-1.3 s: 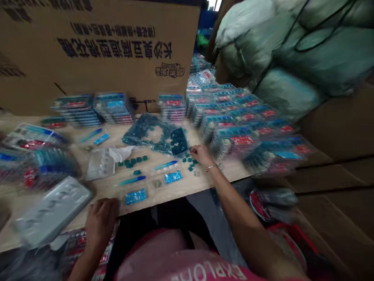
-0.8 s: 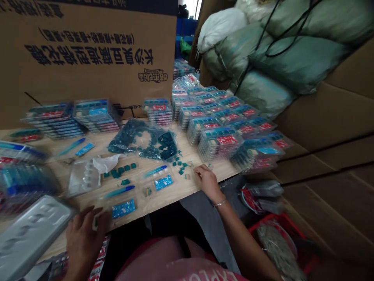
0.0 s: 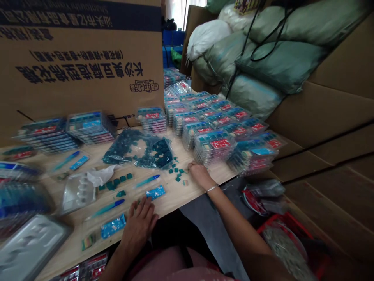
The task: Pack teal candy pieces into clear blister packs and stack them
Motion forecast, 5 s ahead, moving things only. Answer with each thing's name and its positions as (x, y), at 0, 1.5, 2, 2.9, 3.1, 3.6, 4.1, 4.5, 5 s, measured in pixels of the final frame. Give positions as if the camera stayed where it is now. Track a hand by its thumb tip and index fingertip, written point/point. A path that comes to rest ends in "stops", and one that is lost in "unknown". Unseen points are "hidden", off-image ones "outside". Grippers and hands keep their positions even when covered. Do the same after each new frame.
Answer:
handful of teal candy pieces: (176, 171) (183, 166) (197, 183) (181, 178) (172, 181) (178, 182) (190, 203) (194, 194) (192, 198)
left hand: (155, 213)/(154, 207) (154, 214)/(154, 208) (180, 174)/(181, 173) (160, 183)/(162, 182) (164, 191)/(163, 190) (162, 188)/(160, 187) (195, 205)/(187, 184) (184, 190)/(186, 183) (165, 180)/(170, 184)
right hand: (189, 169)/(188, 172) (176, 160)/(177, 162) (193, 174)/(193, 178) (177, 179)/(174, 177) (170, 182)/(168, 180) (172, 189)/(171, 185) (185, 185)/(181, 186) (191, 180)/(190, 186) (200, 171)/(196, 172)

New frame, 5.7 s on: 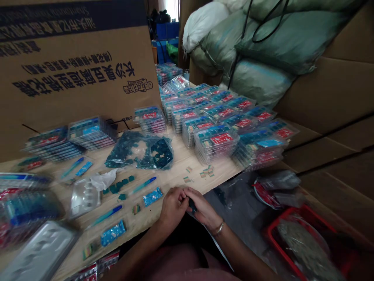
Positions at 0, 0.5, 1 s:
handful of teal candy pieces: (192, 205) (203, 194) (205, 211)
left hand: (186, 198)/(186, 202) (180, 196)/(184, 201) (196, 202)/(196, 208)
right hand: (182, 191)/(183, 196) (194, 192)/(193, 192) (197, 200)/(198, 204)

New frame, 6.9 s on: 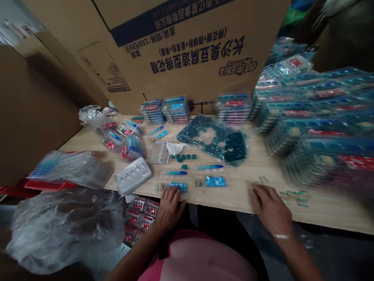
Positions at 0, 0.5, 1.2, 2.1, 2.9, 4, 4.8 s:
small tan and green packet: (257, 186) (256, 189) (201, 185) hidden hidden hidden hidden
left hand: (182, 202)/(182, 193) (165, 190)/(167, 188) (200, 189)/(202, 190) (158, 135)/(155, 137) (201, 177)/(204, 182) (153, 135)/(154, 135) (142, 194)/(146, 185)
right hand: (254, 195)/(250, 188) (256, 191)/(253, 188) (202, 182)/(198, 183) (275, 204)/(268, 202) (263, 179)/(258, 175) (263, 177)/(262, 177) (145, 138)/(147, 136)

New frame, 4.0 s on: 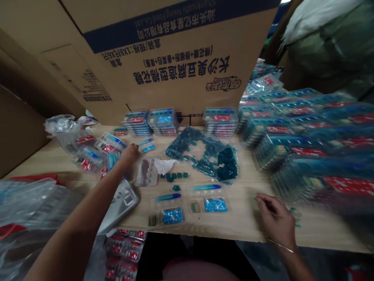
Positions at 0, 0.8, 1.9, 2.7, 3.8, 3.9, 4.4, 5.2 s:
teal candy piece: (176, 188) hidden (175, 188) (175, 184) (171, 195) (171, 196) (201, 187) hidden
left hand: (139, 152)/(141, 150) (127, 226)/(132, 213) (167, 197)/(169, 194) (174, 185)/(172, 184) (170, 198)/(170, 192) (172, 196)/(170, 195) (167, 179)/(170, 179) (163, 177)/(166, 176)
right hand: (259, 199)/(257, 197) (130, 153)/(132, 150) (179, 187)/(174, 187) (180, 185)/(173, 181) (176, 198)/(171, 195) (174, 198)/(171, 193) (203, 190)/(205, 190) (170, 166)/(164, 163)

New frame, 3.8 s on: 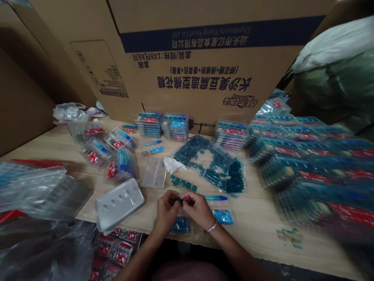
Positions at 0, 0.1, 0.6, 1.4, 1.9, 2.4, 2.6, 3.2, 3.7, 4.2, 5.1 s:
crumpled white tissue: (173, 165) (173, 165) (173, 165) (171, 163) (188, 133) (191, 137) stops
teal candy piece: (180, 201) (180, 201) (211, 197) hidden hidden (215, 195) (214, 202) (213, 218) (192, 224) (191, 219) (195, 218)
left hand: (179, 203)/(179, 197) (181, 201)/(180, 200) (174, 183)/(176, 184) (170, 180)/(172, 179) (173, 178)/(172, 176) (177, 193)/(182, 190) (187, 204)/(189, 199) (189, 229)/(190, 221) (187, 227)/(194, 221) (187, 225)/(196, 220) (191, 223)/(197, 221)
right hand: (184, 203)/(179, 200) (183, 204)/(181, 198) (213, 199)/(214, 200) (180, 171)/(174, 166) (188, 153)/(182, 150) (215, 193)/(213, 190) (217, 203)/(215, 203) (215, 226)/(211, 215) (190, 223)/(193, 225) (195, 225)/(193, 224) (197, 226)/(199, 224)

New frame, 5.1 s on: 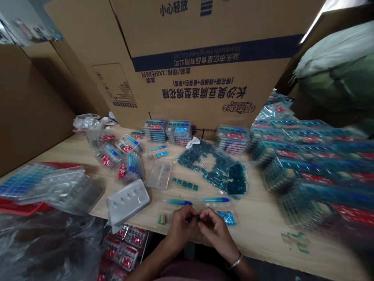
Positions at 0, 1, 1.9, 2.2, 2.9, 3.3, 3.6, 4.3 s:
clear blister tray with blue tube and sachet: (218, 210) (218, 210) (218, 210) (218, 207) (215, 202) stops
teal candy piece: (198, 218) (229, 226) (253, 233) (251, 223) (268, 241) (261, 228) (259, 235) (259, 237)
left hand: (193, 221)/(199, 219) (166, 173)/(165, 172) (167, 163)/(166, 160) (234, 260)/(237, 254) (263, 253)/(265, 245) (269, 237)/(263, 230) (264, 236)/(263, 232) (269, 247)/(258, 228)
right hand: (198, 223)/(201, 222) (229, 229)/(226, 223) (252, 234)/(246, 228) (249, 224)/(248, 218) (271, 246)/(269, 244) (269, 235)/(261, 231) (266, 241)/(254, 233) (265, 245)/(263, 243)

